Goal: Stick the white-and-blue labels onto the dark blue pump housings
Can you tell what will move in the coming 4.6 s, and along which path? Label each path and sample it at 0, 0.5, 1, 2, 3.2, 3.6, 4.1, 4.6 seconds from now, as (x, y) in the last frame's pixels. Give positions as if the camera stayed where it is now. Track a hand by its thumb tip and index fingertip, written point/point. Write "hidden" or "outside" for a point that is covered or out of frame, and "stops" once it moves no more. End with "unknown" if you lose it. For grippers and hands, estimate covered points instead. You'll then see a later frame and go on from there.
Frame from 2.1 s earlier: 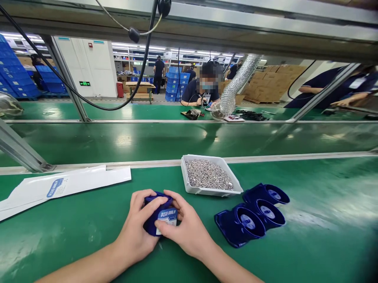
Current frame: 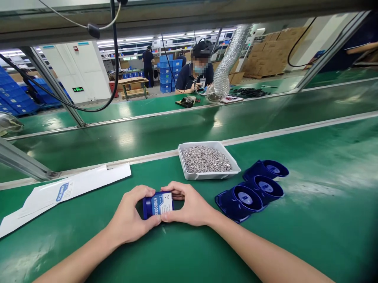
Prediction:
dark blue pump housing: (157, 205) (157, 208) (158, 209) (157, 213) (161, 220) (161, 206) (158, 208) (154, 206)
white-and-blue label: (162, 204) (162, 209) (163, 210) (162, 217) (163, 226) (166, 211) (163, 218) (155, 219)
left hand: (159, 216)/(154, 198) (160, 219)/(156, 201) (162, 222)/(155, 209) (154, 196)/(151, 190) (153, 205)/(152, 188) (143, 211)/(148, 184) (150, 211)/(153, 200) (154, 204)/(150, 200)
right hand: (162, 222)/(161, 195) (164, 226)/(164, 199) (165, 224)/(166, 203) (155, 237)/(153, 202) (171, 227)/(160, 203) (165, 198)/(153, 198) (165, 207)/(155, 190) (159, 207)/(153, 184)

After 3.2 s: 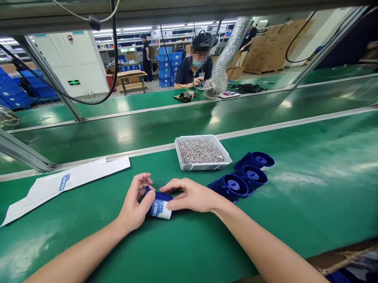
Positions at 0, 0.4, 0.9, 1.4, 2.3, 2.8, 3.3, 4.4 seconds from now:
dark blue pump housing: (158, 204) (159, 192) (156, 193) (152, 192) (155, 185) (158, 182) (160, 191) (156, 197)
white-and-blue label: (161, 209) (163, 196) (161, 202) (153, 203) (153, 195) (160, 186) (163, 199) (161, 202)
left hand: (152, 191)/(150, 177) (143, 195)/(147, 172) (149, 196)/(151, 187) (153, 190)/(149, 187) (150, 186)/(149, 174) (164, 202)/(140, 170) (155, 203)/(155, 184) (155, 207)/(156, 186)
right hand: (167, 209)/(158, 191) (162, 184)/(152, 185) (162, 192)/(153, 178) (157, 192)/(152, 173) (157, 188)/(155, 169) (165, 177)/(156, 172) (156, 192)/(159, 170) (154, 202)/(157, 176)

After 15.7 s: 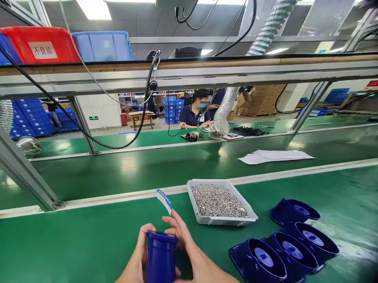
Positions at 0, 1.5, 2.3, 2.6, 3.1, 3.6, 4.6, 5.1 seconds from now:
dark blue pump housing: (161, 258) (149, 236) (149, 237) (149, 236) (149, 236) (149, 236) (143, 225) (150, 234)
white-and-blue label: (164, 201) (165, 238) (165, 238) (164, 239) (165, 239) (164, 238) (171, 227) (166, 236)
left hand: outside/(156, 229) (161, 248)/(144, 217) (160, 249)/(143, 217) (161, 249)/(143, 218) (161, 249)/(143, 218) (162, 248)/(143, 217) (156, 238)/(136, 214) (162, 248)/(144, 216)
right hand: outside/(172, 214) (173, 237)/(175, 247) (172, 236)/(174, 245) (173, 237)/(174, 247) (172, 237)/(173, 248) (172, 237)/(174, 246) (178, 227)/(179, 236) (174, 235)/(175, 244)

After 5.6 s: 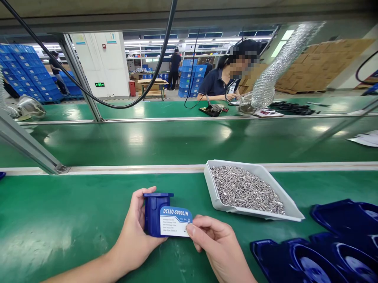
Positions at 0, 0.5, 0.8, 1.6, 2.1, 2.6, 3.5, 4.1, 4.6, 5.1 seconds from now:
dark blue pump housing: (157, 215) (156, 215) (156, 215) (156, 215) (157, 217) (171, 231) (174, 239) (168, 215) (168, 223) (170, 229)
white-and-blue label: (176, 222) (176, 221) (175, 221) (175, 221) (175, 222) (188, 245) (189, 254) (173, 213) (174, 223) (176, 231)
left hand: (172, 231)/(151, 194) (173, 231)/(151, 194) (172, 232)/(151, 194) (172, 233)/(151, 194) (172, 234)/(151, 195) (181, 248)/(166, 212) (181, 253)/(166, 215) (165, 236)/(153, 190) (165, 236)/(166, 210) (170, 242)/(169, 217)
right hand: (187, 223)/(188, 231) (186, 223)/(187, 231) (186, 222)/(187, 230) (185, 222)/(186, 229) (186, 216)/(186, 230) (177, 230)/(179, 203) (182, 240)/(187, 213) (181, 238)/(184, 189) (175, 245)/(174, 205) (175, 251)/(176, 215)

